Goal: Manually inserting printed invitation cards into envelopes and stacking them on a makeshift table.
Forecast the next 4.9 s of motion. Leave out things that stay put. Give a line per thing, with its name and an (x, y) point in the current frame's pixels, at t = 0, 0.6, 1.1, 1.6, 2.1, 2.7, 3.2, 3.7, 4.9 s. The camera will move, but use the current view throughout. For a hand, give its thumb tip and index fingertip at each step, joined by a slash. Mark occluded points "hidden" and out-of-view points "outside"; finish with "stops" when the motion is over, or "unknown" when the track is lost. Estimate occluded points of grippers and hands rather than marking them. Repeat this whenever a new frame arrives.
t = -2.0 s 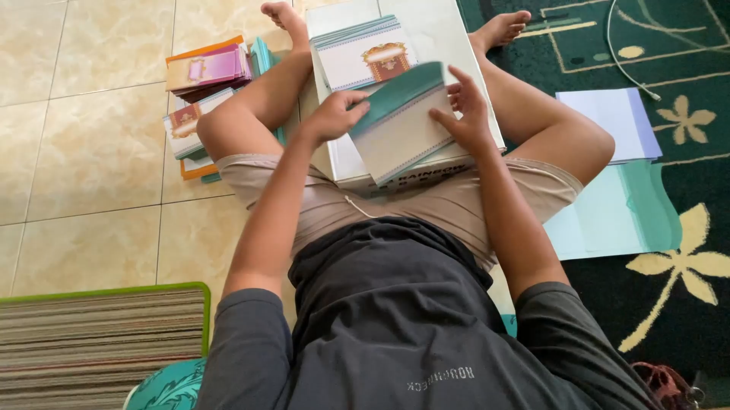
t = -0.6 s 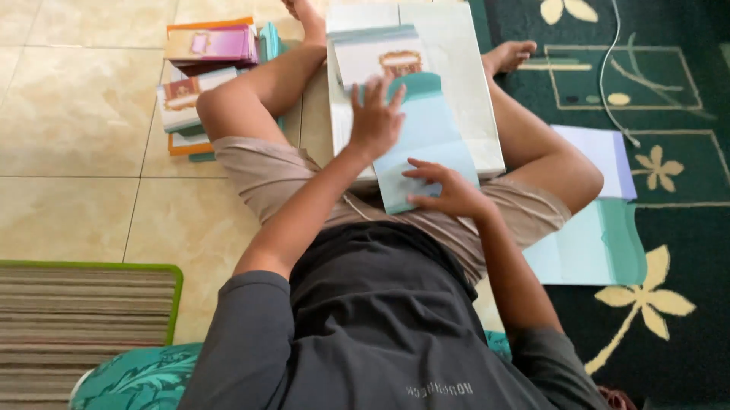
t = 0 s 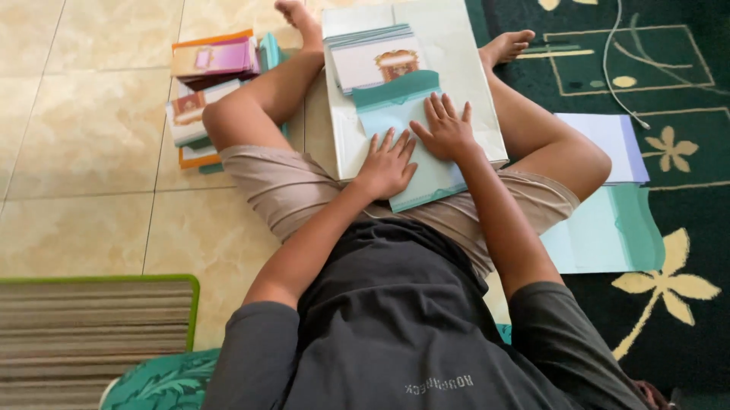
teal and white folded invitation card: (413, 142) (411, 165) (409, 163) (411, 165) (417, 161) (413, 162) (471, 168) (598, 235) (593, 226)
left hand: (415, 165)/(412, 140) (405, 139)/(394, 116) (405, 138)/(394, 114) (406, 146)/(398, 119) (427, 179)/(421, 150) (424, 177)/(419, 149) (448, 170)/(440, 148) (382, 122)/(366, 99) (354, 69)/(352, 80)
right hand: (412, 124)/(427, 102) (422, 157)/(446, 137) (407, 124)/(431, 104) (395, 137)/(406, 119) (409, 121)/(424, 102) (451, 191)/(462, 171) (530, 190)/(538, 163) (598, 272)/(618, 265) (579, 247)/(581, 252)

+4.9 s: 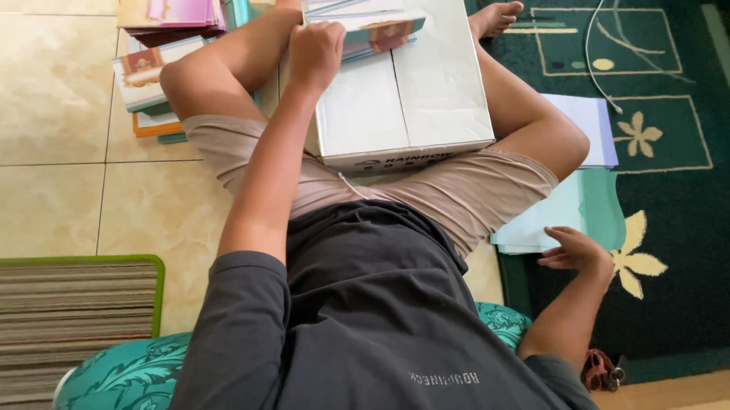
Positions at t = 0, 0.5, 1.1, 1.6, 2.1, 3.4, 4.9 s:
teal and white folded invitation card: (371, 31) (415, 110) (413, 105) (398, 106) (402, 128) (392, 123) (391, 132)
left hand: (340, 30)/(337, 42) (384, 77)/(401, 67) (373, 116)/(370, 23) (373, 119)/(365, 110) (376, 158)/(390, 148) (377, 124)/(372, 98) (368, 133)/(350, 99)
right hand: (548, 228)/(548, 232) (455, 135)/(486, 86) (453, 70)/(460, 57) (425, 66)/(433, 74) (421, 81)/(425, 63) (375, 77)/(392, 53) (363, 108)/(367, 82)

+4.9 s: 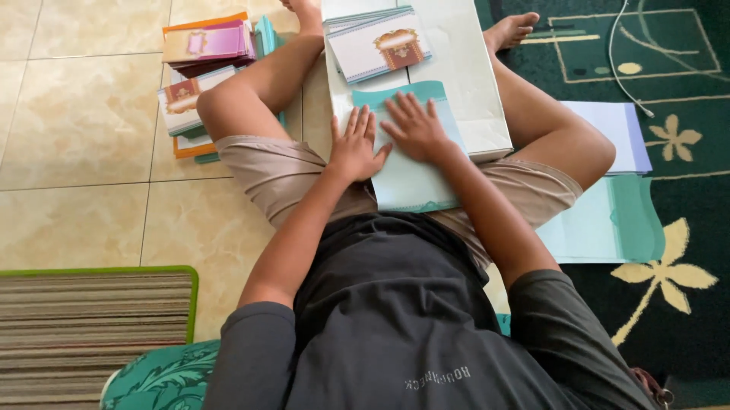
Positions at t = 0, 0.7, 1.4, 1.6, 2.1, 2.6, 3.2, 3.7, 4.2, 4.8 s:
teal and white folded invitation card: (411, 148) (430, 161) (614, 225) (604, 224) (597, 226) (598, 219) (590, 217) stops
teal and white folded invitation card: (379, 48) (379, 48) (379, 48) (379, 48) (379, 48) (379, 48) (378, 42) (423, 66) (437, 128) (445, 129)
left hand: (388, 149)/(370, 117) (385, 137)/(371, 113) (392, 146)/(377, 120) (391, 144)/(375, 119) (389, 144)/(372, 118) (388, 144)/(371, 118) (363, 78)/(357, 60) (375, 83)/(383, 60) (397, 133)/(399, 99) (394, 126)/(406, 115)
right hand: (382, 126)/(386, 101) (469, 200)/(463, 168) (582, 253)/(602, 243) (578, 259)/(598, 247) (564, 248)/(570, 245) (519, 235)/(547, 215) (595, 195)/(611, 188) (509, 157)/(520, 128) (470, 131)/(487, 106) (477, 130)/(502, 91)

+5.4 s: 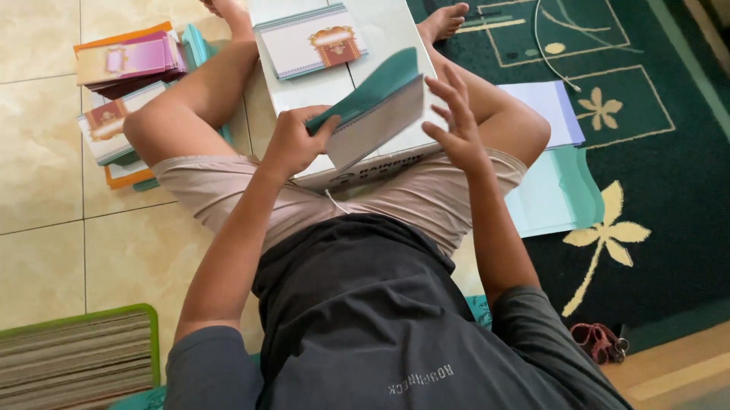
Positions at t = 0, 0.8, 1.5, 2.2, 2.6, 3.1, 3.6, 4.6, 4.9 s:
teal and white folded invitation card: (372, 112) (369, 111) (356, 152) (359, 145) (361, 148) (357, 152) (361, 148) (368, 158) (361, 150)
left hand: (335, 124)/(337, 118) (321, 95)/(320, 112) (351, 120)/(321, 78) (360, 153)/(348, 124) (361, 153)/(348, 127) (357, 158)/(346, 130) (346, 118)/(329, 93) (356, 151)/(352, 126) (357, 152)/(344, 124)
right hand: (419, 129)/(426, 82) (401, 146)/(393, 148) (354, 173)/(356, 140) (347, 138)/(359, 113) (349, 112)/(370, 89) (351, 123)/(367, 95) (353, 141)/(366, 112) (360, 147)/(369, 121) (357, 140)/(359, 113)

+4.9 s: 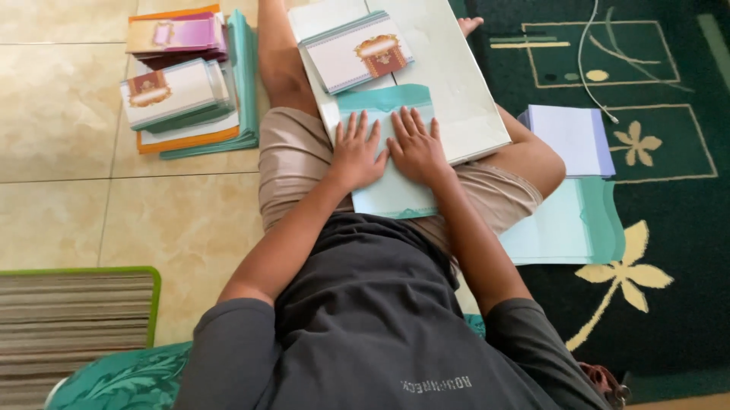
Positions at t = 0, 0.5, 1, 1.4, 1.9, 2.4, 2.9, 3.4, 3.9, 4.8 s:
teal and white folded invitation card: (390, 151) (381, 145) (374, 138) (369, 144) (367, 154) (371, 151) (365, 151) (381, 152) (381, 152) (604, 248)
left hand: (386, 153)/(376, 125) (377, 146)/(364, 115) (377, 144)/(361, 113) (375, 140)/(361, 109) (374, 135)/(365, 107) (383, 175)/(380, 143) (377, 135)/(368, 106) (373, 174)/(373, 146) (345, 164)/(327, 137) (383, 168)/(383, 151)
right hand: (388, 141)/(393, 115) (381, 136)/(387, 107) (379, 128)/(387, 102) (384, 166)/(387, 138) (376, 160)/(385, 133) (384, 118)/(391, 96) (390, 176)/(394, 146) (387, 135)/(401, 104) (428, 154)/(450, 135) (601, 277)/(621, 286)

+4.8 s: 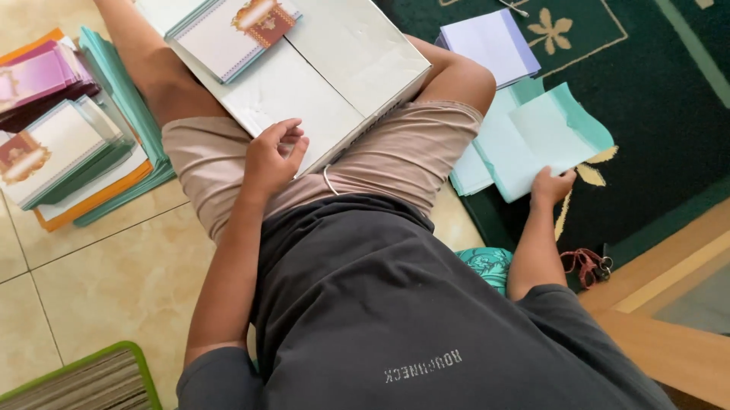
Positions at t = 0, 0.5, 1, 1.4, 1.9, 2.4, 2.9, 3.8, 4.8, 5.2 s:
teal and white folded invitation card: (541, 141) (504, 134) (450, 171) stops
teal and white folded invitation card: (240, 32) (240, 32) (234, 41) (273, 50) (333, 90) (323, 104) (312, 76) (311, 117) (314, 126) (323, 131)
left hand: (308, 142)/(300, 124) (297, 136)/(291, 121) (233, 83)/(225, 70) (227, 70)/(225, 73) (278, 119)/(264, 74) (278, 109)/(290, 115) (217, 61)/(199, 34) (309, 139)/(297, 108) (311, 131)/(292, 104) (309, 88)/(288, 65)
right hand: (546, 166)/(564, 167) (498, 152)/(501, 170) (467, 95)/(473, 113) (362, 138)/(364, 111) (377, 110)/(391, 90) (391, 92)/(358, 70) (382, 109)/(412, 61) (301, 128)/(304, 100) (306, 98)/(311, 64) (311, 107)/(315, 74)

